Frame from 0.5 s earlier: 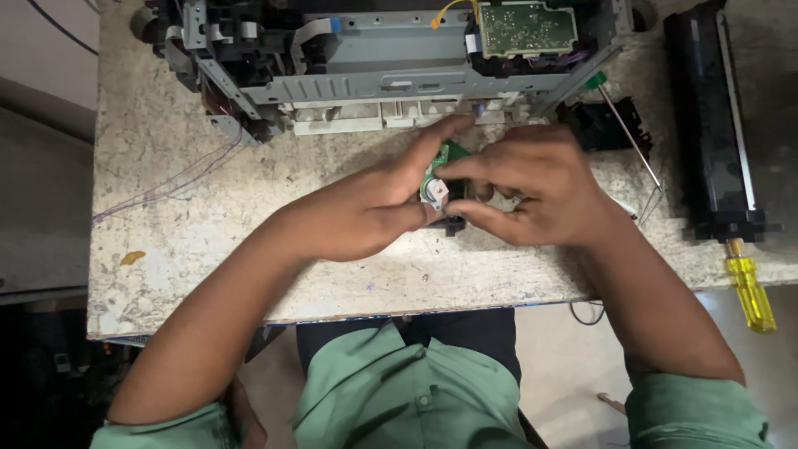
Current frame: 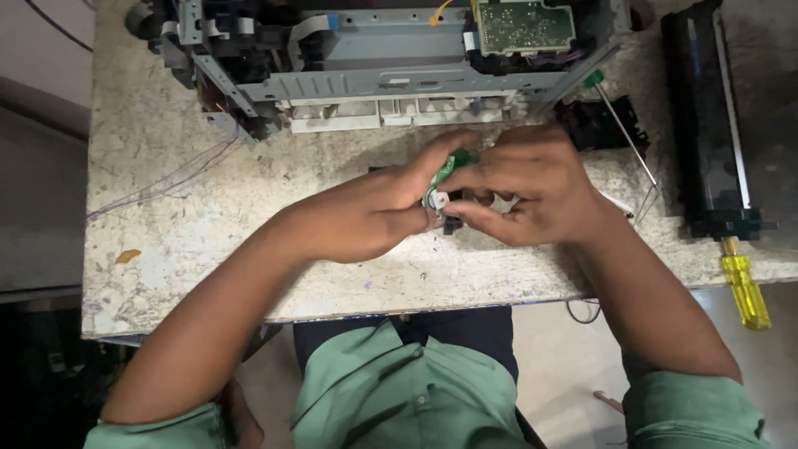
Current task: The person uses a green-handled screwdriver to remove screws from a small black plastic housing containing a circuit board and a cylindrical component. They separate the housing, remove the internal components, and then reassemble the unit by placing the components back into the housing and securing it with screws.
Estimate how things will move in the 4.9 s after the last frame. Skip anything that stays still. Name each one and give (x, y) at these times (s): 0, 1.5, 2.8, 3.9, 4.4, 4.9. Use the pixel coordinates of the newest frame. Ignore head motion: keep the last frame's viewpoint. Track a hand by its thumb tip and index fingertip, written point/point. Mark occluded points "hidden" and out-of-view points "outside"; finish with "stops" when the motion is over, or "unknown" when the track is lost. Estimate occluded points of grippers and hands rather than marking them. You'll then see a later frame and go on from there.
small green circuit board with cylindrical motor: (440, 187) (452, 178) (448, 162) (456, 156) (441, 154) (435, 168)
left hand: (447, 218)/(471, 131) (457, 220)/(475, 110) (464, 201)/(469, 108) (454, 192)/(464, 100) (445, 152)/(458, 149) (435, 142)/(439, 160)
right hand: (455, 209)/(450, 186) (468, 191)/(470, 171) (465, 170)/(465, 150) (457, 173)/(468, 147) (444, 193)/(461, 172) (442, 188)/(454, 193)

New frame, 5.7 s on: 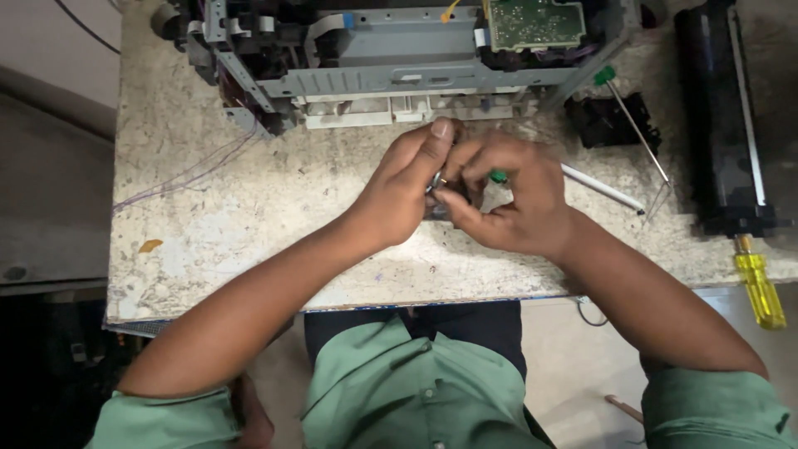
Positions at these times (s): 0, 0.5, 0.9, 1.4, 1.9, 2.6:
small green circuit board with cylindrical motor: (435, 178) (432, 166) (431, 167) (432, 164) (403, 136) (419, 132)
white pen-like rod: (594, 183) (594, 183) (594, 183) (594, 183) (594, 183) (562, 148)
left hand: (436, 122)/(456, 171) (429, 109)/(456, 142) (424, 108)/(453, 144) (423, 106)/(445, 143) (382, 86)/(415, 121) (394, 82)/(432, 116)
right hand: (438, 192)/(472, 164) (439, 177)/(464, 143) (436, 176)/(455, 150) (438, 169)/(446, 143) (538, 105)/(533, 112) (527, 162)/(541, 143)

